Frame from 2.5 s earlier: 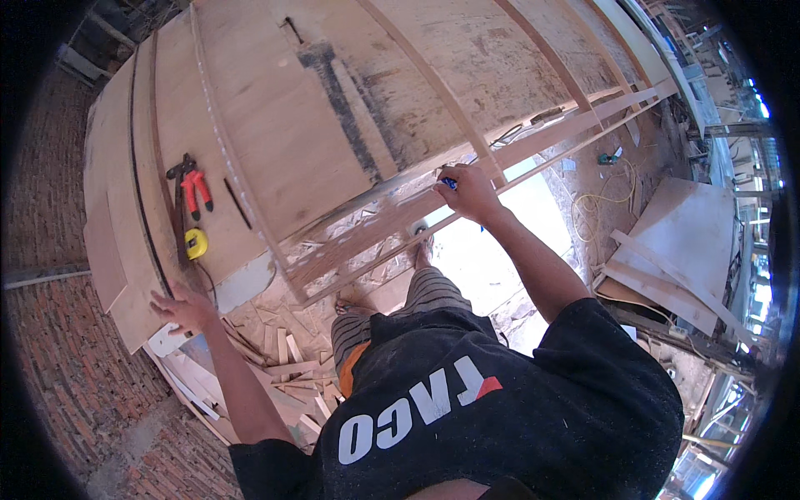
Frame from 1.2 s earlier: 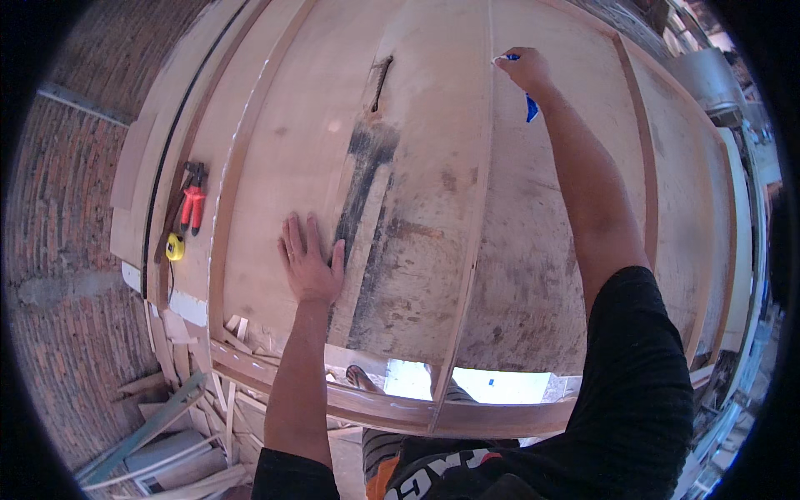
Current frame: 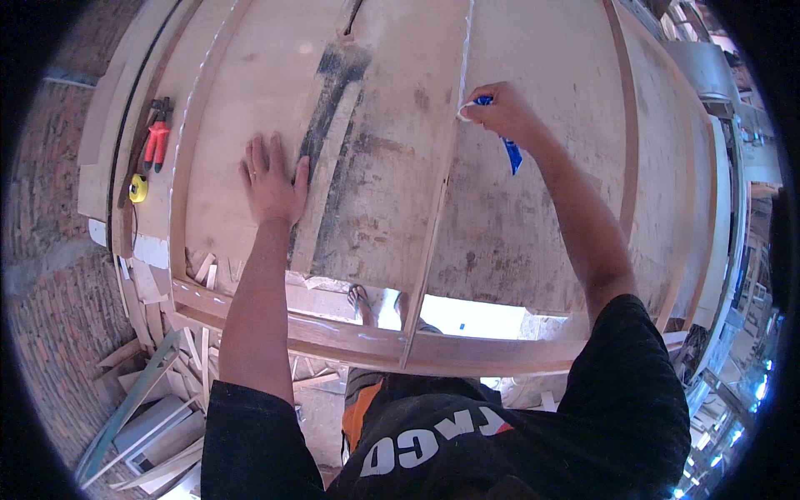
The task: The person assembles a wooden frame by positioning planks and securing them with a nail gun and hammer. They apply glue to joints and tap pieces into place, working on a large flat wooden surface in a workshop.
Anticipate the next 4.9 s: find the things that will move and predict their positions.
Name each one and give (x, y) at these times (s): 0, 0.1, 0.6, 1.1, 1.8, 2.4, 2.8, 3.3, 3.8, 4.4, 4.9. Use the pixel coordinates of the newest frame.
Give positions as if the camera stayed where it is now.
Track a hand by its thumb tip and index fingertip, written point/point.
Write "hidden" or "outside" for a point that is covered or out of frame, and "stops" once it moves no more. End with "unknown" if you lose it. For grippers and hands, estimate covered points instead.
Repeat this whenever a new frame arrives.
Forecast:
blue and white glue pouch: (498, 125) (496, 143) (477, 240) (436, 334) (510, 348) (577, 339) (588, 356) (645, 291) (641, 132) (632, 111) (633, 124)
left hand: (304, 160)/(272, 134) (303, 160)/(272, 134) (308, 155)/(277, 129) (310, 148)/(279, 121) (295, 138)/(268, 110) (373, 274)/(335, 234) (461, 281)/(435, 245) (516, 204)/(495, 176) (523, 218)/(500, 187) stops
right hand: (464, 109)/(471, 112) (462, 128)/(470, 128) (445, 230)/(452, 229) (421, 330)/(428, 325) (499, 334)/(504, 332) (576, 333)/(575, 333) (602, 336)/(597, 327) (656, 272)/(654, 259) (638, 114)/(637, 105) (623, 94)/(623, 89) (623, 108)/(622, 102)

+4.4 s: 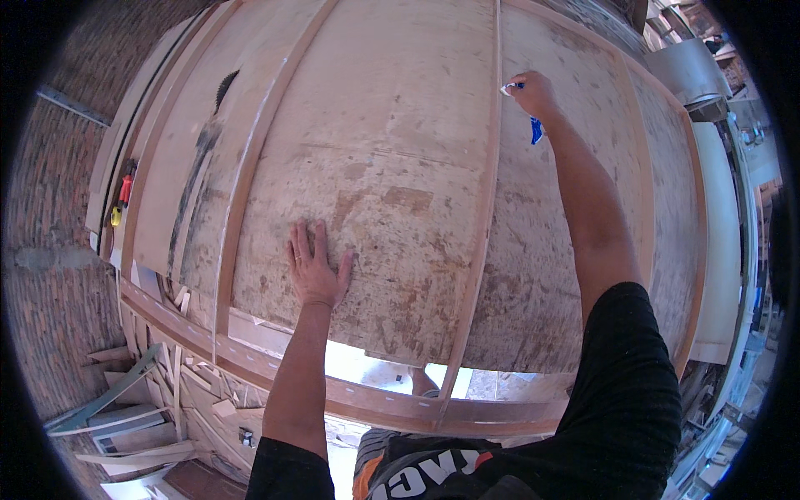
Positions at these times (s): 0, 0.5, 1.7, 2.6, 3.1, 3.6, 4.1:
blue and white glue pouch: (528, 106) (527, 120) (512, 292) (483, 406) (505, 400) (563, 395) (598, 385)
left hand: (349, 252)/(318, 222) (349, 252)/(319, 221) (348, 243)/(317, 214) (351, 235)/(319, 206) (350, 230)/(322, 201) (378, 240)/(342, 205) (490, 321)/(472, 288)
right hand: (507, 89)/(509, 84) (504, 104)/(505, 99) (488, 282)/(486, 271) (468, 400)/(472, 393) (500, 396)/(503, 392) (561, 393)/(561, 391) (597, 383)/(597, 380)

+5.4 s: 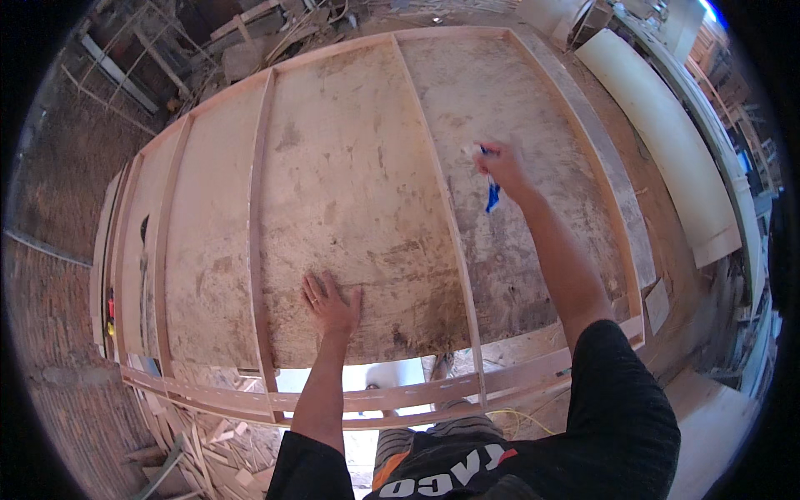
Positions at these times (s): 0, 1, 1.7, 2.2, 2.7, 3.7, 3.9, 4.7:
blue and white glue pouch: (488, 172) (448, 125) (458, 133) (472, 172) (484, 224) (500, 344) (505, 365) (510, 380)
right hand: (475, 161)/(472, 147) (426, 118)/(432, 113) (434, 129)/(437, 123) (445, 170)/(446, 161) (457, 222)/(456, 215) (481, 332)/(482, 326) (486, 352)/(486, 346) (498, 369)/(504, 363)

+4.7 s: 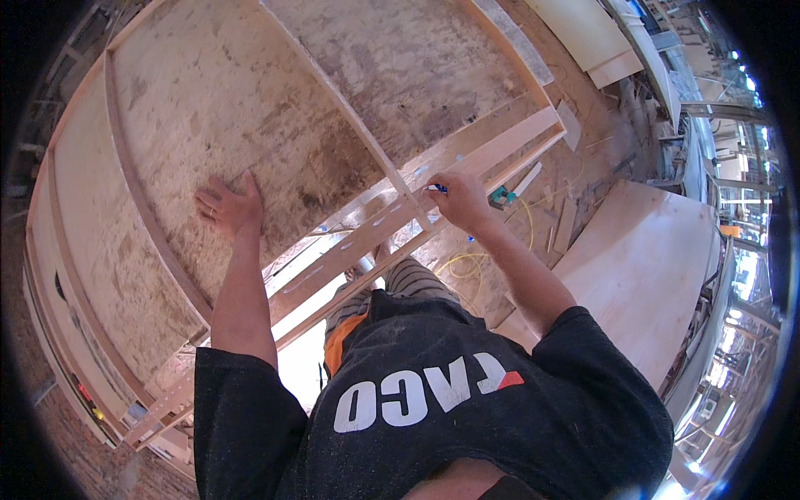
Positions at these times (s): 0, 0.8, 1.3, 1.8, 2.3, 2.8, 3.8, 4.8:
blue and white glue pouch: (448, 197) (514, 151) (546, 123) (582, 128) (559, 97) (566, 69) (557, 14) outside
right hand: (429, 191)/(432, 184) (496, 135)/(493, 129) (537, 114)/(532, 109) (586, 112)/(574, 100) (569, 87)/(566, 81) (574, 80)/(565, 77) (569, 20)/(563, 22) outside

